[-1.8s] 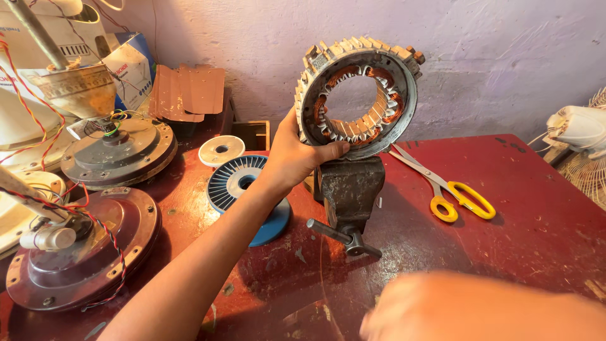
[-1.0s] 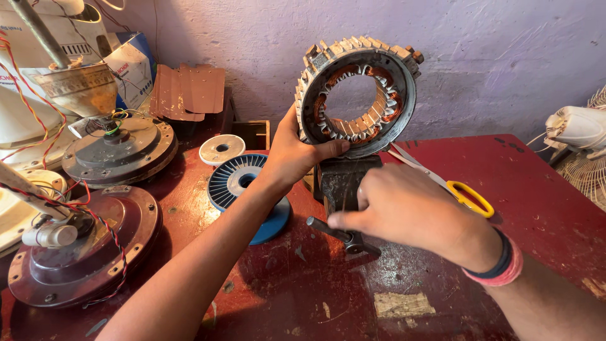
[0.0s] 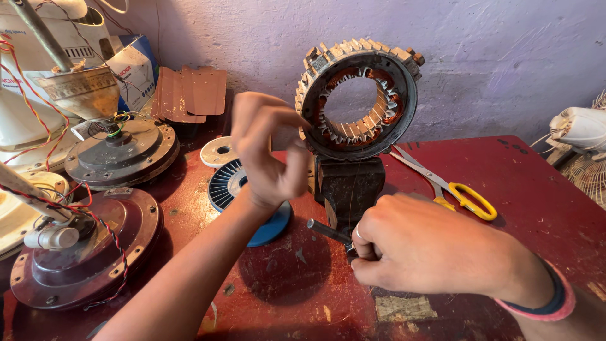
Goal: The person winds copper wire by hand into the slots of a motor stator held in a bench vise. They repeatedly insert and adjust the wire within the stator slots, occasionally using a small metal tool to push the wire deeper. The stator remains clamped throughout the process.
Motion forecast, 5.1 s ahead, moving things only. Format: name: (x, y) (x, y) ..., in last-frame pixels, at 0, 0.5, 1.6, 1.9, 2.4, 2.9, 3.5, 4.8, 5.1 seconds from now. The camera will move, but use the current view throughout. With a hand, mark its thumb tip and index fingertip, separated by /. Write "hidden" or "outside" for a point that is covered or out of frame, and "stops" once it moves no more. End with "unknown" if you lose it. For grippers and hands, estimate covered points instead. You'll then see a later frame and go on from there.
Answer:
thin copper wire: (351, 199) (362, 202) (373, 149) (376, 146) (378, 144) (367, 141) (370, 137) (381, 116) (378, 113)
left hand: (304, 141)/(301, 122) (336, 185)/(360, 158) (349, 146)/(336, 139) (345, 134)/(305, 105) (349, 139)/(282, 79) (348, 140)/(305, 88) (333, 138)/(330, 102) (349, 146)/(328, 96) (346, 149)/(327, 101)
right hand: (366, 269)/(385, 265) (387, 259)/(403, 260) (397, 136)/(400, 158) (401, 135)/(402, 154) (409, 131)/(418, 149) (372, 141)/(389, 164) (377, 132)/(390, 149) (392, 117)/(391, 109) (393, 116)/(390, 105)

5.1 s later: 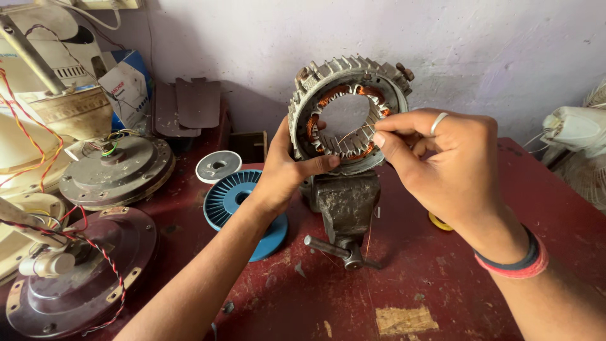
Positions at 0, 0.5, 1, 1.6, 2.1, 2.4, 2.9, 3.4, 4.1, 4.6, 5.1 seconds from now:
thin copper wire: (367, 127) (371, 126) (369, 129) (366, 128) (350, 152) (345, 160) (343, 157) (349, 153) (360, 135) (351, 136) (359, 132)
right hand: (381, 131)/(378, 120) (384, 126)/(382, 116) (381, 135)/(378, 124) (374, 139)/(369, 116) (352, 158)/(351, 134) (343, 171)/(352, 164) (341, 167)/(348, 165) (352, 162)/(353, 151) (367, 129)/(375, 136) (355, 133)/(362, 135) (362, 126)/(369, 133)

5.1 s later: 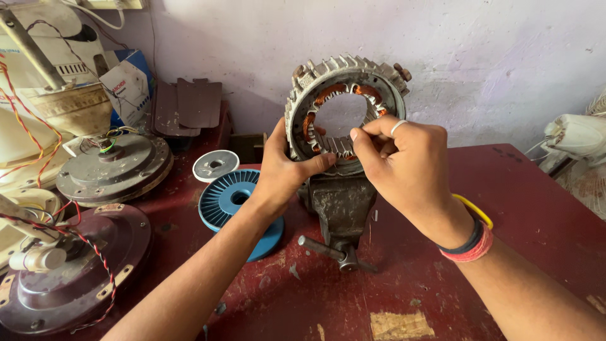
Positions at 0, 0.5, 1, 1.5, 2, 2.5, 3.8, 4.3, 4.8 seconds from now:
thin copper wire: (353, 135) (348, 148) (351, 143) (351, 142) (347, 142) (345, 143) (348, 150) (347, 149) (343, 153)
left hand: (335, 160)/(317, 124) (331, 156)/(317, 123) (326, 157)/(287, 126) (328, 224)/(321, 165) (277, 164)/(277, 162) (335, 173)/(317, 120) (335, 163)/(325, 133) (331, 162)/(327, 134) (335, 165)/(330, 143)
right hand: (356, 130)/(363, 136) (353, 145)/(357, 125) (360, 145)/(357, 131) (356, 143)/(355, 130) (355, 144)/(347, 130) (348, 139)/(342, 130) (353, 149)/(351, 140) (353, 149)/(350, 140) (348, 155)/(345, 145)

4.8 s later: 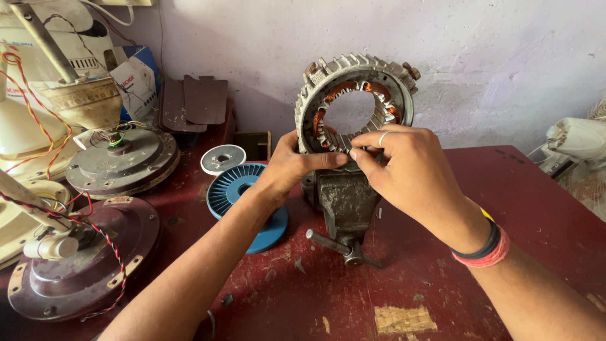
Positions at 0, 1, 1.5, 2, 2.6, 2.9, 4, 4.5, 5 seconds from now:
thin copper wire: (349, 150) (360, 156) (361, 158) (360, 152) (367, 159) (366, 159) (371, 166) stops
left hand: (341, 162)/(336, 140) (338, 158)/(335, 146) (336, 157)/(335, 145) (337, 158)/(335, 146) (338, 160)/(335, 144) (340, 160)/(332, 130) (339, 155)/(331, 131) (343, 155)/(332, 133) (341, 154)/(327, 130)
right hand: (355, 152)/(353, 142) (369, 160)/(367, 154) (368, 161)/(364, 157) (368, 154)/(364, 147) (372, 162)/(370, 160) (371, 161)/(369, 159) (455, 26)/(449, 38) (423, 65)/(350, 81) (398, 136)/(349, 113)

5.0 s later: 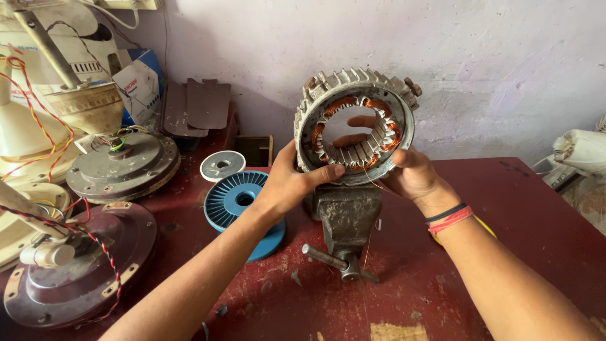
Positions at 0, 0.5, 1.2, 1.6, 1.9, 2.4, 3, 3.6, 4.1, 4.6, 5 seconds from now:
thin copper wire: (371, 183) (373, 184) (379, 194) (373, 196) (373, 185) (368, 181) (371, 200) (376, 215) stops
left hand: (342, 170)/(330, 143) (344, 176)/(323, 121) (344, 174)/(333, 135) (341, 177)/(336, 133) (338, 179)/(339, 138) (339, 183)/(337, 133) (342, 173)/(335, 140) (342, 171)/(337, 146) (342, 173)/(336, 144) (346, 169)/(333, 132) (344, 172)/(331, 136)
right hand: (401, 156)/(353, 126) (363, 169)/(359, 131) (379, 169)/(372, 134) (365, 206)/(381, 194) (376, 189)/(380, 206) (372, 183)/(375, 211) (376, 208)/(391, 237) (386, 148)/(411, 132) (362, 162)/(368, 127) (360, 170)/(369, 131) (358, 172)/(365, 137)

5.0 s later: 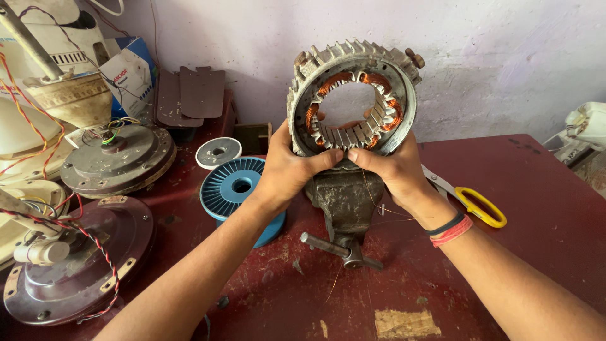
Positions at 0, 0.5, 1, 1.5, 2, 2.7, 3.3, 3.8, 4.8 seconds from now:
thin copper wire: (372, 201) (374, 199) (375, 198) (375, 198) (378, 201) (374, 199) (357, 274) (349, 246) (326, 255)
right hand: (354, 155)/(361, 119) (359, 147)/(365, 115) (353, 155)/(357, 124) (365, 147)/(365, 114) (354, 155)/(359, 123) (405, 188)/(430, 199) (380, 276)/(408, 284) (392, 336)/(392, 298) outside/(423, 295)

